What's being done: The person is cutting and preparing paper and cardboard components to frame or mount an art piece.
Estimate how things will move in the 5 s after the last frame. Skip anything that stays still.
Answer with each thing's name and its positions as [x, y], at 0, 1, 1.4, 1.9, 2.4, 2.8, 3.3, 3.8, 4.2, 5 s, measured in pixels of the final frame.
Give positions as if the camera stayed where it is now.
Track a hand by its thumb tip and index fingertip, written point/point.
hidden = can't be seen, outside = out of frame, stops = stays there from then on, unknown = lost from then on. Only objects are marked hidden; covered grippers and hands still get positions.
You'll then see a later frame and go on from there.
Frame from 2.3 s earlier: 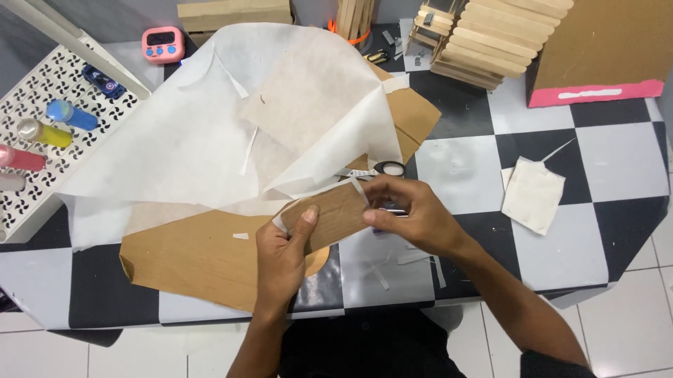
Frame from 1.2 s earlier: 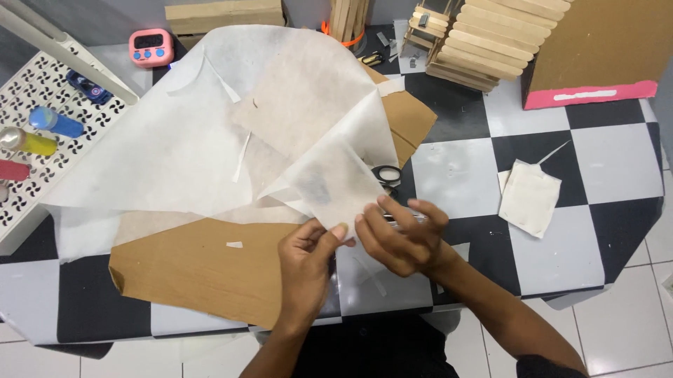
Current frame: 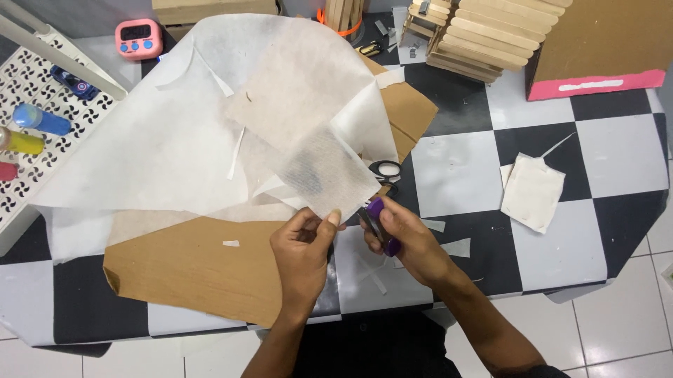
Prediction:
small cardboard rectangle covered in white fabric: [327, 176] [349, 180] [344, 179] [361, 221] [340, 199] [344, 180] [343, 160] [356, 167] [358, 168] [350, 185]
purple and silver stapler: [380, 225] [383, 230] [400, 214] [406, 203] [390, 216] [397, 212] [387, 223] [385, 222] [388, 221] [410, 209]
left hand: [336, 215]/[336, 217] [355, 218]/[355, 215] [328, 215]/[331, 212] [331, 225]/[334, 220] [362, 217]/[356, 204] [362, 215]/[358, 207] [348, 199]/[343, 193] [362, 203]/[354, 191] [368, 204]/[364, 187] [326, 209]/[332, 205]
right hand: [384, 213]/[356, 208] [374, 212]/[362, 218] [398, 200]/[381, 203] [384, 223]/[393, 178] [364, 210]/[390, 182] [370, 204]/[393, 179] [387, 204]/[370, 196] [378, 199]/[364, 195] [376, 198]/[368, 200] [396, 196]/[390, 177]

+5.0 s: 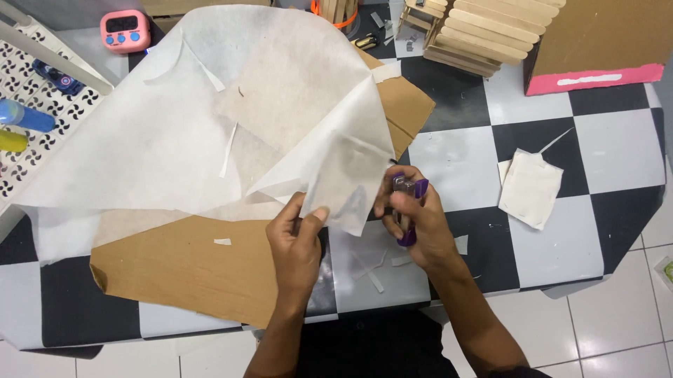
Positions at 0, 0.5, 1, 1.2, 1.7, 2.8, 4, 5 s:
small cardboard rectangle covered in white fabric: [345, 183] [347, 187] [328, 175] [334, 173] [340, 177] [323, 192] [347, 176] [344, 171]
purple and silver stapler: [407, 208] [396, 210] [377, 218] [374, 222] [372, 222] [401, 205] [400, 208] [376, 219]
left hand: [321, 208]/[327, 203] [363, 217]/[360, 219] [337, 202]/[341, 209] [341, 198]/[346, 207] [351, 201]/[355, 211] [327, 212]/[321, 221] [349, 198]/[342, 187] [346, 195]/[337, 188]
right hand: [392, 195]/[387, 174] [362, 197]/[379, 174] [383, 192]/[366, 186] [371, 195]/[357, 205] [368, 191]/[357, 206] [408, 178]/[385, 169] [367, 198]/[382, 171] [367, 198]/[358, 199]

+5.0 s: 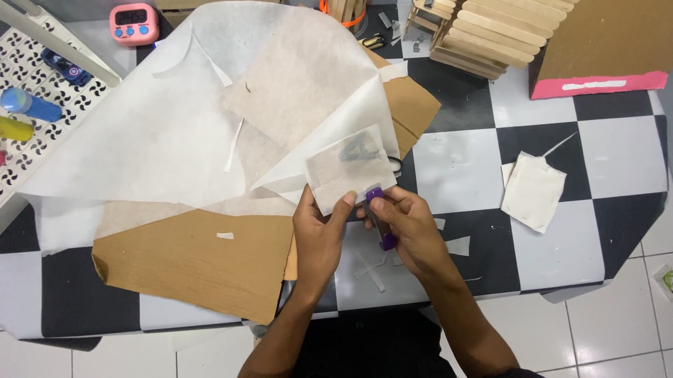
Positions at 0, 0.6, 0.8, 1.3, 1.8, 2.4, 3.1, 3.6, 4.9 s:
small cardboard rectangle covered in white fabric: [350, 169] [357, 171] [359, 174] [293, 185] [313, 182] [313, 180] [290, 195] [301, 196] [312, 198]
purple and silver stapler: [381, 218] [379, 219] [380, 221] [442, 180] [451, 189] stops
black-handled scissors: [395, 167] [395, 167] [395, 167] [395, 167] [361, 182] [363, 205] [370, 246] [356, 240] [361, 221]
left hand: [352, 193]/[342, 186] [348, 190]/[351, 179] [347, 194]/[355, 186] [277, 195]/[278, 185] [279, 190]/[294, 175] [306, 188]/[299, 170] [304, 195]/[281, 173] [318, 202]/[286, 169] [333, 203]/[300, 168]
right hand: [372, 197]/[362, 198] [366, 196]/[365, 193] [366, 195]/[369, 194] [427, 180]/[448, 159] [379, 188]/[369, 172] [385, 210]/[377, 188] [379, 259]/[368, 224] [354, 286]/[350, 227] [345, 265]/[348, 222]

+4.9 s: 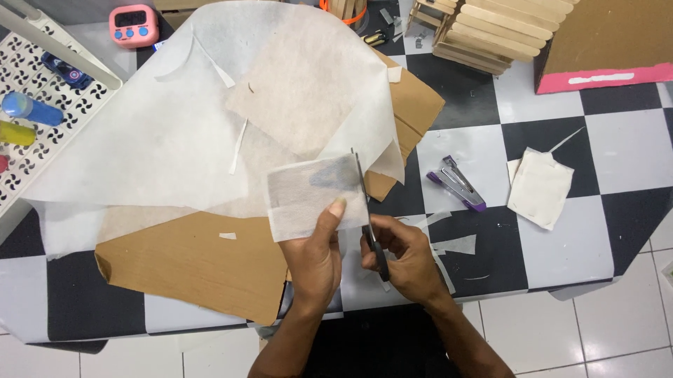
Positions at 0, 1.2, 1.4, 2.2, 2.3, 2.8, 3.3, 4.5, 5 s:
small cardboard rectangle covered in white fabric: [318, 197] [337, 193] [356, 185] [300, 172] [298, 173] [301, 172] [303, 171] [339, 180] [350, 188]
black-handled scissors: [370, 220] [420, 168] [449, 133] [368, 217] [371, 218] [373, 222] [369, 217] [384, 204] [388, 193]
left hand: [339, 202]/[305, 167] [347, 197]/[339, 183] [351, 200]/[350, 194] [339, 190]/[304, 168] [339, 192]/[298, 167] [350, 199]/[305, 166] [352, 198]/[305, 166] [378, 214]/[345, 180] [381, 221]/[355, 188]
right hand: [352, 265]/[354, 221] [374, 204]/[394, 175] [398, 169]/[423, 139] [360, 257]/[355, 212] [362, 259]/[356, 213] [365, 261]/[360, 217] [365, 259]/[362, 216] [373, 242]/[376, 203] [374, 234]/[378, 196]

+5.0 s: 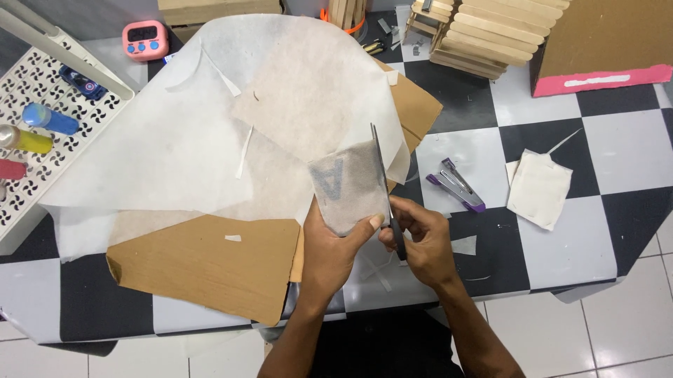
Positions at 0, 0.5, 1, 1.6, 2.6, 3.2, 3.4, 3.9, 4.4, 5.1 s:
small cardboard rectangle covered in white fabric: [349, 189] [330, 179] [327, 171] [311, 197] [296, 171] [302, 173] [303, 174] [305, 172] [318, 178] [328, 181]
black-handled scissors: [387, 194] [405, 171] [388, 175] [377, 221] [355, 208] [365, 218] [365, 217] [364, 209] [371, 208] [376, 202]
left hand: [379, 220]/[354, 189] [336, 191]/[337, 182] [335, 193]/[341, 197] [343, 196]/[317, 172] [334, 173]/[332, 186] [340, 178]/[332, 170] [340, 179]/[335, 174] [342, 180]/[337, 181] [354, 185]/[342, 186] [366, 192]/[335, 167]
right hand: [374, 234]/[377, 197] [411, 198]/[416, 168] [391, 207]/[393, 178] [368, 258]/[362, 207] [349, 242]/[347, 203] [359, 249]/[354, 209] [358, 249]/[355, 209] [358, 245]/[358, 213] [364, 240]/[363, 208] [363, 237]/[369, 206]

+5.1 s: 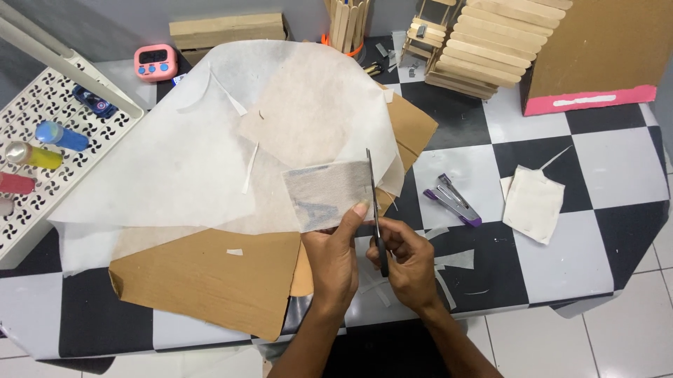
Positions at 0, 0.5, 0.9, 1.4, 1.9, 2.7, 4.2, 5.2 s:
small cardboard rectangle covered in white fabric: [330, 195] [340, 197] [335, 175] [309, 181] [312, 183] [312, 183] [327, 188] [312, 196]
black-handled scissors: [376, 215] [384, 210] [383, 218] [370, 231] [368, 229] [368, 232] [379, 212] [409, 178]
left hand: [366, 206]/[337, 182] [371, 214]/[356, 198] [337, 203]/[334, 185] [344, 206]/[317, 186] [346, 212]/[325, 192] [350, 206]/[331, 188] [361, 213]/[341, 195] [318, 207]/[322, 198]
right hand: [365, 250]/[369, 220] [371, 243]/[376, 216] [372, 251]/[370, 219] [367, 267]/[363, 231] [365, 268]/[363, 231] [364, 267]/[365, 232] [376, 248]/[375, 215] [404, 210]/[406, 201]

